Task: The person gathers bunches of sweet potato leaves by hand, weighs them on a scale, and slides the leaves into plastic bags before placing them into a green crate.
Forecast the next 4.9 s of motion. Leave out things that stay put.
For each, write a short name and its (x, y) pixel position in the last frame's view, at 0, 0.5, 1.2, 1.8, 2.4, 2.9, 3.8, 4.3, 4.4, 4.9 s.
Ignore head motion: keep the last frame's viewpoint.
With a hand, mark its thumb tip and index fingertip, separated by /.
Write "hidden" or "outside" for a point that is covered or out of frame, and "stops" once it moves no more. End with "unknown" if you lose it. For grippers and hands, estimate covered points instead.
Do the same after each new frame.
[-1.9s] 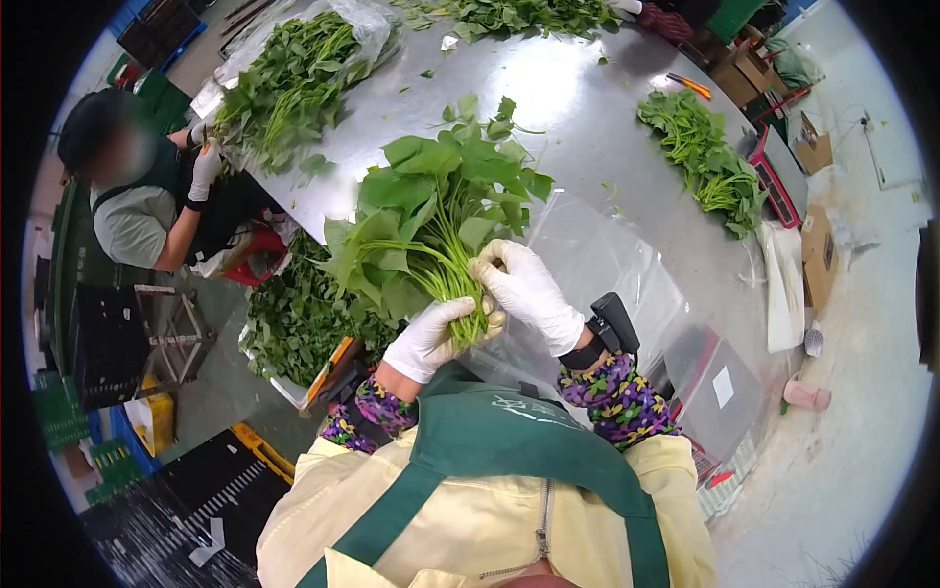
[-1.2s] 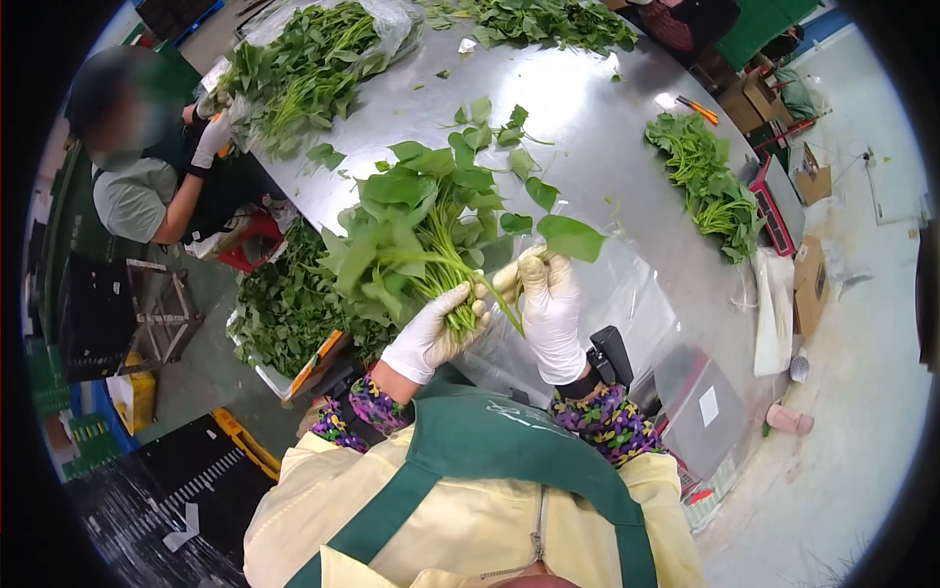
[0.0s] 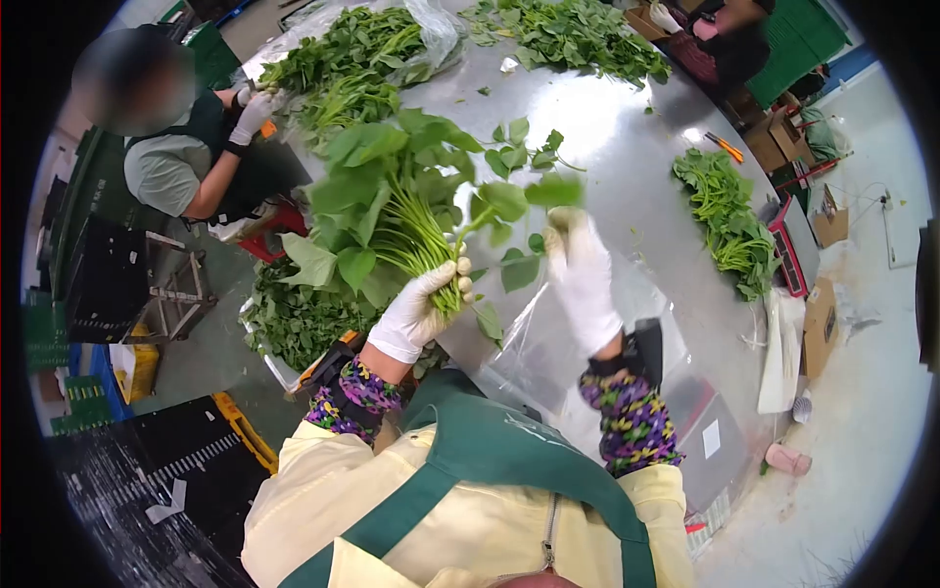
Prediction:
bunch of sweet potato leaves: (397, 213) (469, 231) (539, 251) (593, 272) hidden hidden (773, 486) (757, 496) (727, 474) (715, 466)
clear plastic wrapping sheet: hidden hidden hidden hidden hidden hidden (631, 391) (681, 438) (681, 436) (708, 437)
left hand: (444, 262)/(458, 251) (488, 308)/(511, 301) (535, 351)/(527, 348) (564, 279)/(569, 339) (501, 276)/(517, 287) (535, 291)/(547, 304) (681, 388)/(663, 372) (675, 450)/(670, 450) (673, 452)/(667, 452) (704, 462)/(739, 441)
right hand: (545, 238)/(553, 218) (510, 260)/(508, 263) (538, 303)/(519, 279) (581, 292)/(581, 275) unknown

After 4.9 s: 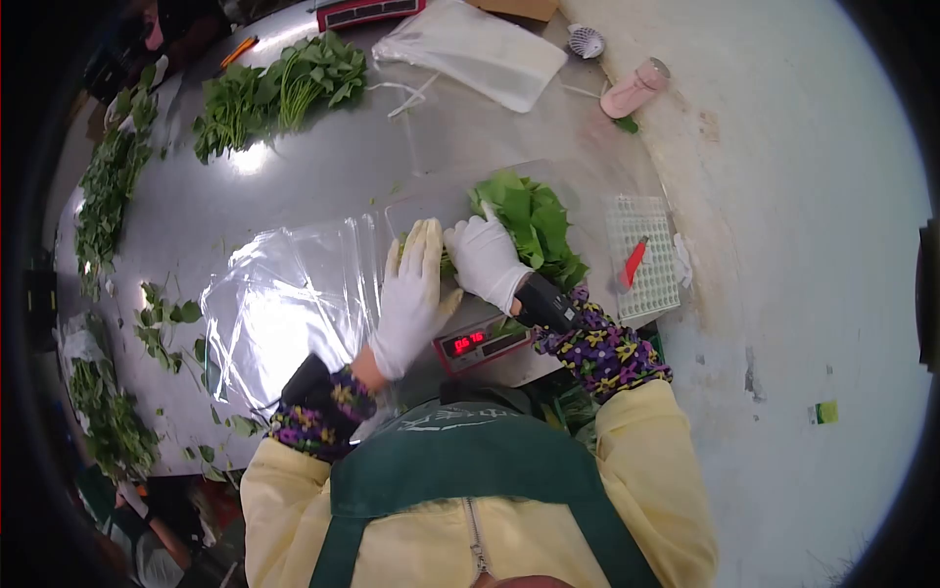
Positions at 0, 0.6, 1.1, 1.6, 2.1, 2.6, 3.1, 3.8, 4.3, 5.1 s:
bunch of sweet potato leaves: (316, 76) (316, 76) (316, 76) (316, 76) (316, 76) (316, 76) (316, 76) (316, 76) (320, 75) (359, 137)
left hand: (452, 284)/(432, 226) (443, 264)/(447, 216) (452, 300)/(456, 220) (457, 293)/(452, 234) (452, 274)/(456, 227) (451, 290)/(460, 253) (447, 290)/(450, 262) (230, 195)/(228, 198) (312, 100)/(291, 111) (359, 179)/(334, 170)
right hand: (457, 267)/(459, 243) (493, 282)/(498, 211) (535, 277)/(552, 226) (508, 367)/(510, 353) (533, 265)/(534, 256) (552, 263)/(548, 239) (506, 336)/(500, 322) (392, 340)/(380, 336) (373, 287)/(365, 280) (369, 315)/(357, 310)

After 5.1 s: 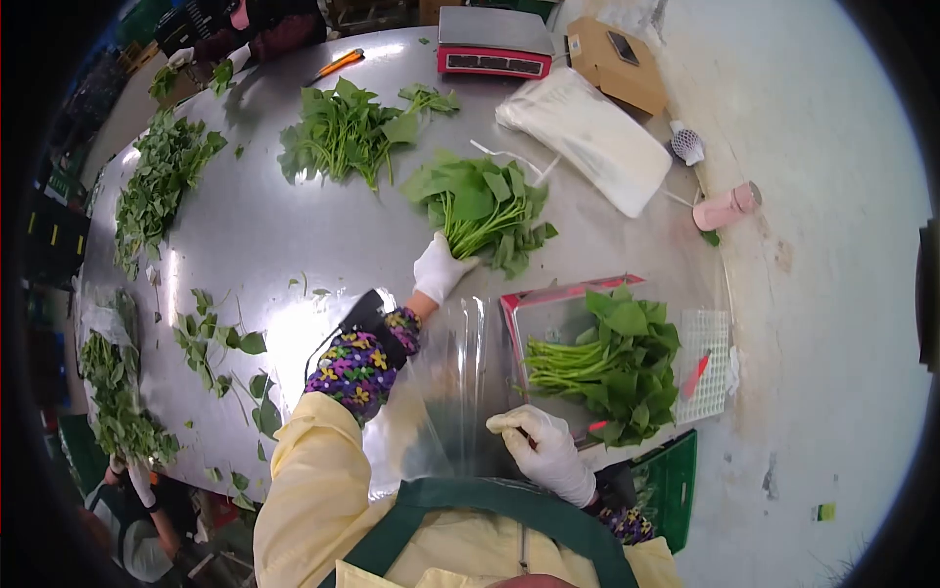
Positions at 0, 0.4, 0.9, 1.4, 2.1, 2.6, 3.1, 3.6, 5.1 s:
bunch of sweet potato leaves: (609, 363) (609, 363) (609, 363) (609, 363) (609, 363) (609, 363) (609, 363) (627, 377) (629, 371)
bunch of sweet potato leaves: (477, 209) (482, 206) (477, 211) (473, 207) (475, 132) (509, 254) (665, 400) hidden hidden
left hand: (474, 258)/(446, 239) (468, 232)/(456, 225) (465, 230)/(459, 224) (464, 249)/(462, 235) (434, 166)/(438, 177) (431, 329)/(440, 303) (578, 410)/(589, 349) (569, 398)/(588, 340) (588, 400)/(593, 353)
right hand: (508, 429)/(499, 423) (520, 448)/(513, 440) (475, 357)/(472, 337) (465, 248)/(455, 234) (459, 272)/(457, 241) (457, 321)/(419, 254) (646, 400)/(644, 387) (592, 397)/(608, 342) (602, 435)/(619, 381)

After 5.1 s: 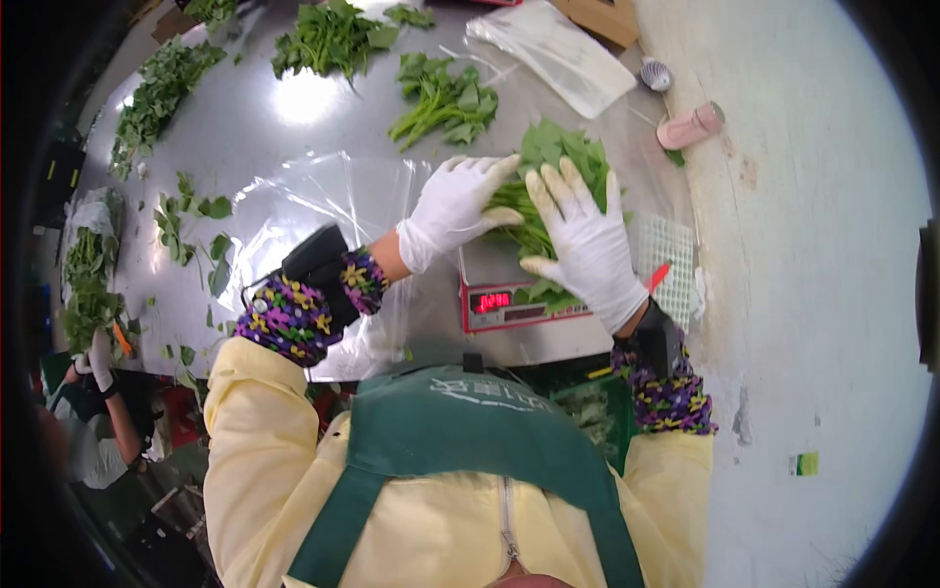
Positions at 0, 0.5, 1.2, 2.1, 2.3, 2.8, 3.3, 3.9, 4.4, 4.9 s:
small bunch of sweet potato leaves: (445, 100) (445, 100) (431, 98) (413, 95) (414, 99) (588, 108) hidden hidden hidden hidden
left hand: (514, 217)/(515, 162) (424, 130)/(406, 104) (413, 124)/(401, 119) (386, 120)/(375, 115) (394, 135)/(384, 130) (505, 149)/(503, 129) (514, 233)/(525, 166) (508, 236)/(524, 165) (547, 177)/(559, 131) (515, 97)/(519, 101)
right hand: (532, 262)/(537, 176) (522, 266)/(524, 183) (514, 264)/(516, 193) (484, 263)/(482, 207) (475, 267)/(473, 212) (533, 219)/(526, 161) (535, 215)/(541, 178) (531, 227)/(528, 184) (544, 225)/(549, 195) (551, 225)/(548, 193)

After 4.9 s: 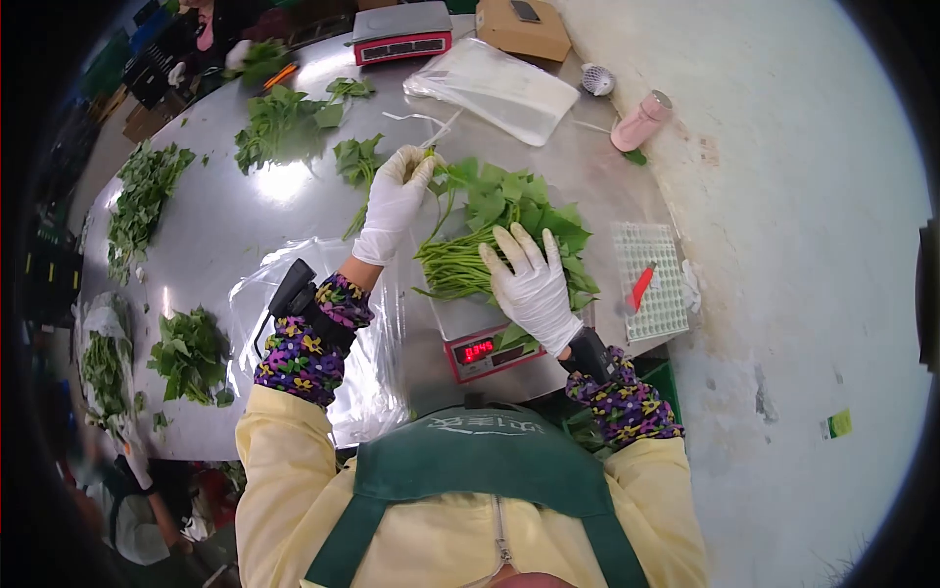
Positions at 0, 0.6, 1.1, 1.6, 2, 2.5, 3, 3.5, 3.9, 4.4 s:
single leafy sprig: (448, 184) (214, 300) hidden hidden hidden hidden hidden hidden hidden hidden
clear plastic wrapping sheet: hidden hidden hidden (454, 282) (454, 282) (475, 272) (484, 243) (486, 241) (488, 243) (493, 251)
left hand: (435, 164)/(441, 167) (190, 302)/(195, 298) (192, 457)/(177, 455) (244, 298)/(232, 279) (421, 333)/(425, 313) (490, 334)/(495, 318) (492, 271)/(490, 255) (502, 264)/(500, 251) (512, 261)/(506, 249) (517, 254)/(512, 243)
right hand: (499, 276)/(486, 248) (493, 277)/(479, 247) (492, 272)/(468, 243) (518, 283)/(502, 251) (506, 288)/(489, 245) (513, 269)/(497, 235) (513, 256)/(502, 237) (502, 203)/(509, 206) (504, 191)/(510, 180) (542, 285)/(529, 213)

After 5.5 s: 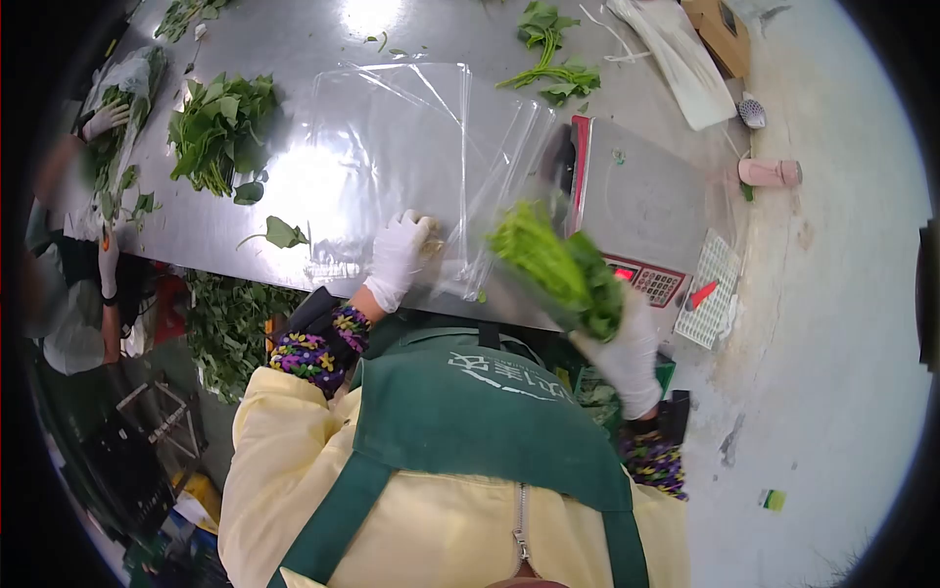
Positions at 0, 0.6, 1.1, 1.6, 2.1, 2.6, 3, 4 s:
bunch of sweet potato leaves: (561, 272) (517, 285) (520, 297) (511, 292) (505, 286) (506, 264) (500, 264) (523, 267)
clear plastic wrapping sheet: (552, 279) (516, 292) (518, 303) (509, 298) (510, 298) (503, 272) (497, 272) (521, 276)
clear plastic bag: (389, 173) (393, 170) (397, 166) (414, 163) (424, 182) (408, 160) (406, 153) (432, 164)
left hand: (435, 238)/(432, 229) (439, 219)/(434, 217) (448, 239)/(441, 236) (435, 206)/(434, 203) (515, 276)/(518, 271) (476, 207)/(475, 205) (476, 218)/(481, 182) (526, 204)/(527, 205)
right hand: (580, 331)/(620, 275) (528, 336)/(573, 296) (527, 346)/(571, 307) (517, 340)/(560, 301) (503, 326)/(551, 284) (507, 315)/(554, 278) (499, 313)/(546, 272) (510, 314)/(571, 275)

